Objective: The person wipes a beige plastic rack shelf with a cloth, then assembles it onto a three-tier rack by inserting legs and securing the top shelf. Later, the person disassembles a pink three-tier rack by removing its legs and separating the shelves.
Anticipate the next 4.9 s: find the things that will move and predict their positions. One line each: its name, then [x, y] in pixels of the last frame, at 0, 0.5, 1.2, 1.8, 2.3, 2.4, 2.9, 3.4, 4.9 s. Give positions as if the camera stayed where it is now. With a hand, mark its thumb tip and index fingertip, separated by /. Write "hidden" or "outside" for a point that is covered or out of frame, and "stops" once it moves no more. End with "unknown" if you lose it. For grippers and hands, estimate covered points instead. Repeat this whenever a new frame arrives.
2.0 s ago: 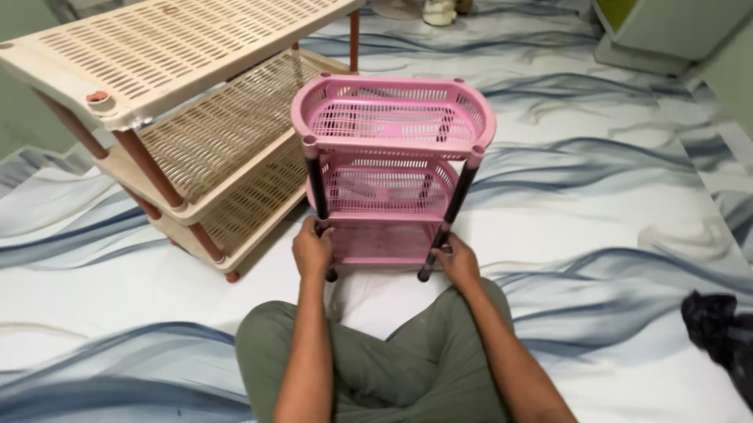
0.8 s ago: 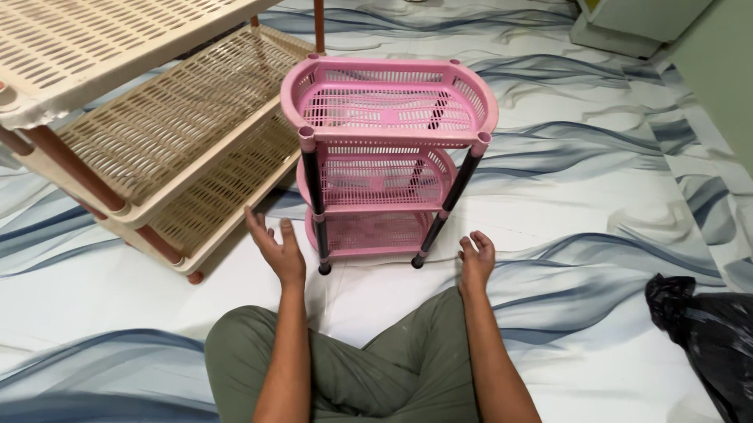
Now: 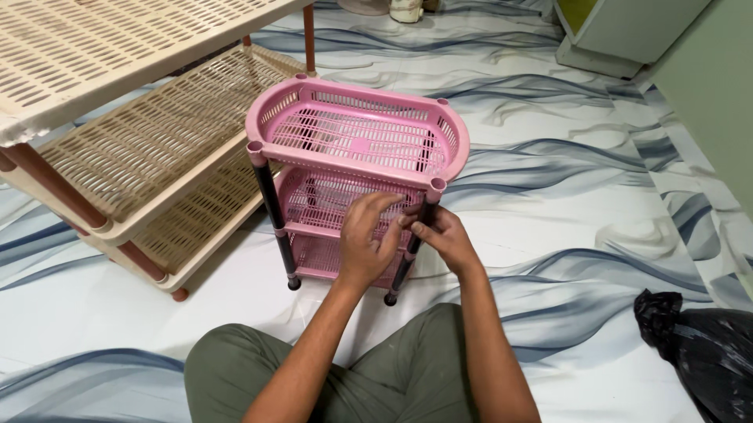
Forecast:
pink plastic tiered rack: [339, 226] [345, 235] [348, 233] [345, 238] [346, 238] [347, 239] [351, 242] [343, 256] [325, 233]
pink basket shelf: [359, 134] [353, 131] [365, 128] [359, 134] [358, 131] [362, 133] [366, 135] [359, 141] [333, 145]
black tube leg: [426, 150] hidden hidden hidden hidden hidden hidden [434, 202] [417, 206]
black tube leg: [268, 196] [261, 185] [269, 178] [263, 187] [265, 187] [266, 188] [268, 183] [262, 175] [238, 166]
black tube leg: [421, 228] [407, 228] [412, 227] [407, 234] [411, 229] [413, 231] [410, 235] [385, 241] [342, 251]
left hand: [400, 219]/[398, 195] [402, 189]/[401, 169] [407, 189]/[407, 170] [406, 191]/[405, 172] [405, 187]/[402, 168] [408, 187]/[404, 168] [405, 195]/[403, 174] [378, 199]/[377, 178] [366, 237]/[329, 201]
right hand: [414, 225]/[410, 210] [384, 232]/[374, 227] [397, 217]/[390, 202] [388, 227]/[375, 228] [393, 222]/[382, 216] [387, 215]/[386, 210] [384, 217]/[379, 215] [362, 228]/[362, 233] [423, 185]/[423, 172]

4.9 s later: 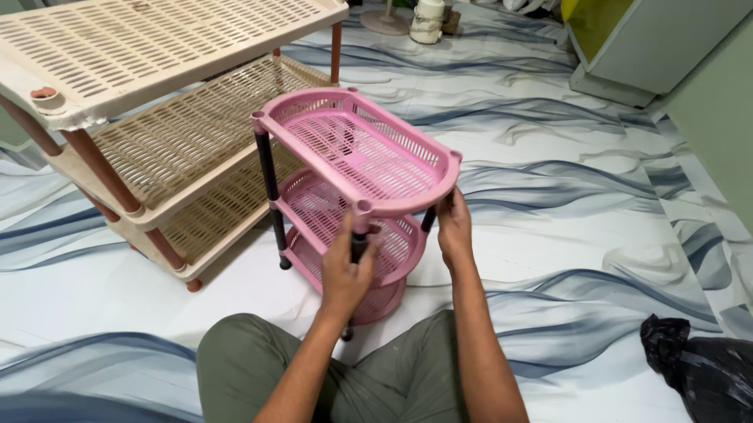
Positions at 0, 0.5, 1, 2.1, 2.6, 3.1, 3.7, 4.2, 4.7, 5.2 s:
pink plastic tiered rack: [341, 235] [379, 259] [384, 270] [380, 276] [381, 277] [383, 278] [384, 277] [377, 264] stops
pink basket shelf: [356, 152] [407, 155] [418, 157] [408, 158] [414, 159] [413, 160] [410, 158] [411, 165] [421, 168] [416, 170]
black tube leg: [431, 216] [439, 257] [443, 259] [436, 255] [440, 258] [437, 259] [474, 246] [467, 232] [482, 232] [427, 285]
black tube leg: [358, 251] [322, 207] [327, 207] [319, 213] [321, 214] [325, 216] [321, 211] [321, 211] [325, 213] [330, 223]
left hand: [383, 239]/[350, 203] [332, 196]/[290, 155] [424, 217]/[419, 195] [433, 228]/[406, 208] [439, 230]/[412, 211] [439, 226]/[409, 208] [431, 238]/[403, 196] [332, 186]/[340, 186] [341, 191]/[345, 186] [323, 216]/[327, 200]
right hand: [438, 196]/[439, 183] [435, 253]/[437, 234] [446, 259]/[418, 246] [422, 234]/[425, 234] [420, 241]/[417, 242] [428, 260]/[416, 257] [484, 228]/[452, 223] [486, 208]/[455, 222] [486, 214]/[469, 224] [442, 270]/[424, 268]

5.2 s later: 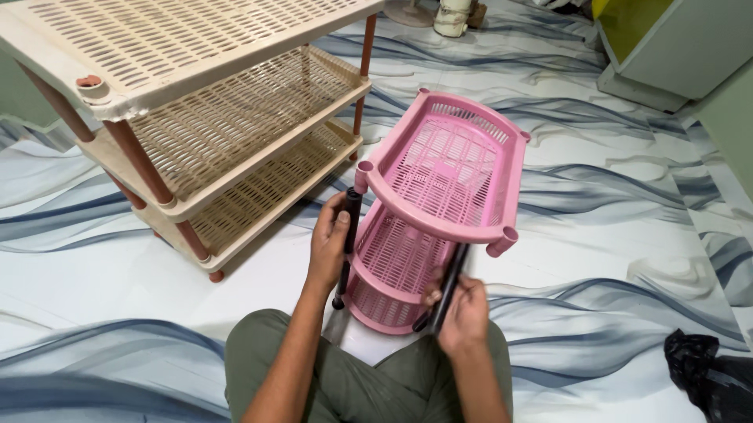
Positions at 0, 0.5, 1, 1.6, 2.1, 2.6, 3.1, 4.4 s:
pink plastic tiered rack: [398, 264] [403, 260] [403, 260] [403, 260] [403, 260] [403, 260] [403, 260] [389, 243]
pink basket shelf: [447, 167] [447, 167] [447, 167] [447, 167] [447, 167] [447, 167] [447, 167] [417, 161]
black tube leg: [448, 288] [351, 301] [257, 274] [293, 284] [461, 356] [578, 372] [581, 358] [597, 366]
black tube leg: hidden hidden hidden hidden hidden [465, 174] [465, 174] [471, 253]
left hand: [345, 214]/[348, 196] [322, 260]/[322, 244] [273, 257]/[266, 239] [314, 292]/[308, 270] [448, 367]/[448, 341] [565, 372]/[552, 348] [565, 356]/[568, 341] [461, 282]/[457, 264]
right hand: [464, 273]/[446, 270] [370, 300]/[356, 288] [310, 296]/[303, 284] [335, 316]/[334, 307] [454, 382]/[457, 365] [560, 391]/[567, 388] [559, 376]/[581, 378] [458, 247]/[465, 240]

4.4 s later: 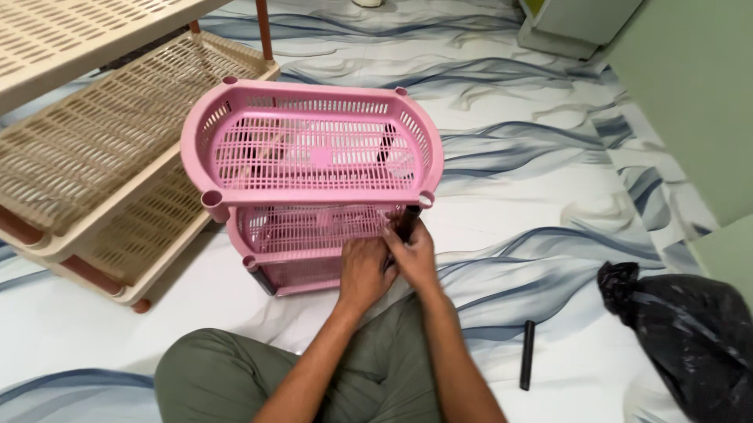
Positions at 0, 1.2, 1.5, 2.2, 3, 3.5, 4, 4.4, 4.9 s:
pink plastic tiered rack: [315, 239] [325, 224] [328, 219] [340, 238] [328, 247] [362, 175] [336, 245] [341, 241] [353, 223]
pink basket shelf: [315, 147] [331, 135] [333, 133] [338, 126] [335, 142] [268, 231] [307, 163] [331, 156] [304, 211]
black tube leg: [402, 233] [491, 328] [485, 336] [503, 348] stops
black tube leg: [385, 146] [410, 156] [409, 174] [406, 209] [393, 231] [395, 239] [396, 248] [413, 227] [388, 272]
black tube leg: hidden [285, 128] [291, 127] hidden hidden [428, 138] stops
left hand: [396, 264]/[389, 247] [394, 262]/[391, 246] [394, 265]/[389, 250] [294, 272]/[316, 253] [372, 268]/[369, 261] [390, 273]/[378, 260] [392, 276]/[380, 265] [384, 279]/[371, 264] [356, 235]/[338, 216]
right hand: [386, 230]/[393, 220] [484, 327]/[498, 325] [474, 330]/[492, 323] [391, 232]/[401, 224] [378, 217]/[383, 218] [365, 243]/[362, 229] [386, 223]/[388, 224] [394, 219]/[398, 222] [386, 261]/[368, 256]

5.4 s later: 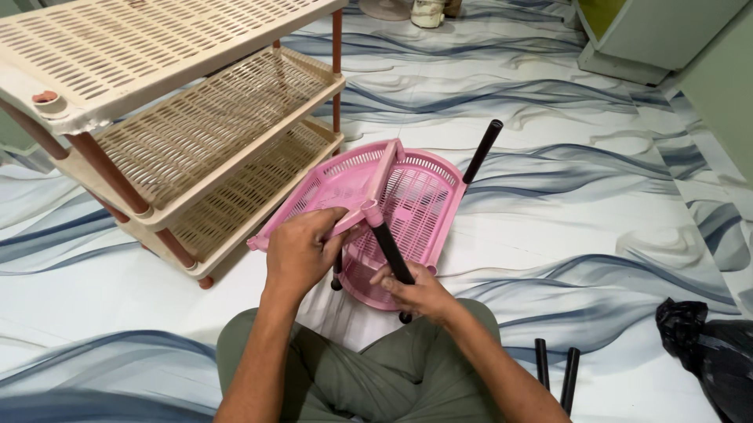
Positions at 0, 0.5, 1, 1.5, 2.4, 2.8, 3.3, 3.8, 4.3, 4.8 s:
pink basket shelf: [335, 194] [304, 175] [298, 166] [301, 169] [314, 168] [338, 154] [414, 157] [556, 183] [480, 145] [388, 206]
black tube leg: [393, 255] [386, 242] [376, 230] [372, 235] [382, 235] [401, 222] [595, 325] [579, 374] [574, 378] [568, 382]
left hand: [345, 231]/[344, 209] [306, 236]/[304, 215] [293, 232]/[283, 215] [297, 233]/[285, 221] [308, 236]/[300, 221] [323, 220]/[316, 203] [379, 202]/[369, 200] [485, 218]/[470, 217] [387, 229]/[381, 222] [354, 291]/[365, 280]
right hand: [382, 279]/[378, 279] [417, 234]/[396, 269] [432, 230]/[394, 252] [419, 235]/[398, 249] [431, 239]/[416, 245] [442, 237]/[438, 231] [581, 352]/[591, 349] [570, 395]/[577, 396] [542, 318]/[554, 309] [452, 211]/[433, 204]

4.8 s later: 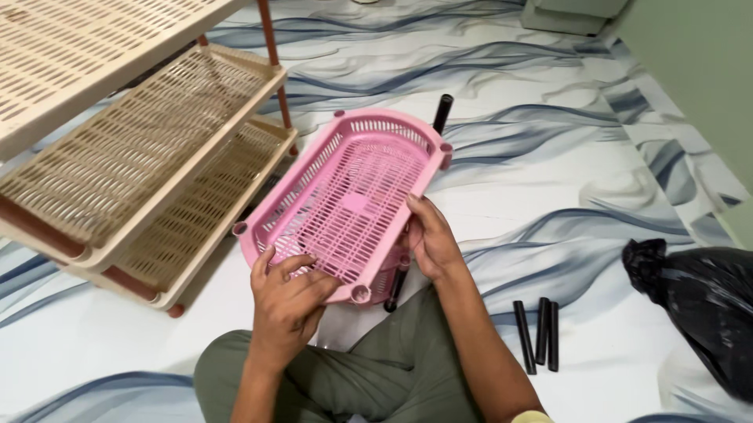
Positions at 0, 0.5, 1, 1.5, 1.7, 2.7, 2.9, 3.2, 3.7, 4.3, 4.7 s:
pink plastic tiered rack: [359, 276] [359, 276] [359, 276] [359, 276] [359, 276] [336, 217] [324, 225] [318, 223] [325, 215] stops
pink basket shelf: [347, 203] [443, 229] [517, 199] [500, 215] [501, 216] [495, 226] stops
black tube leg: [442, 115] [442, 115] [442, 115] [442, 115] [442, 115] [413, 200] [404, 211] stops
left hand: [328, 295]/[337, 282] [369, 297]/[360, 265] [493, 241]/[479, 229] [476, 249]/[463, 239] [477, 247]/[460, 235] [313, 245]/[329, 232] [374, 261]/[367, 236] [389, 256]/[383, 243] [396, 252]/[390, 245] [399, 254]/[392, 239] [408, 252]/[396, 229]
right hand: [415, 193]/[394, 188] [521, 233]/[491, 223] [559, 255]/[554, 248] [531, 251]/[531, 247] [531, 253]/[544, 245] [402, 215]/[412, 198] [392, 230]/[396, 210] [384, 200]/[387, 199] [390, 200]/[392, 197] [386, 204]/[385, 204] [398, 215]/[409, 203]

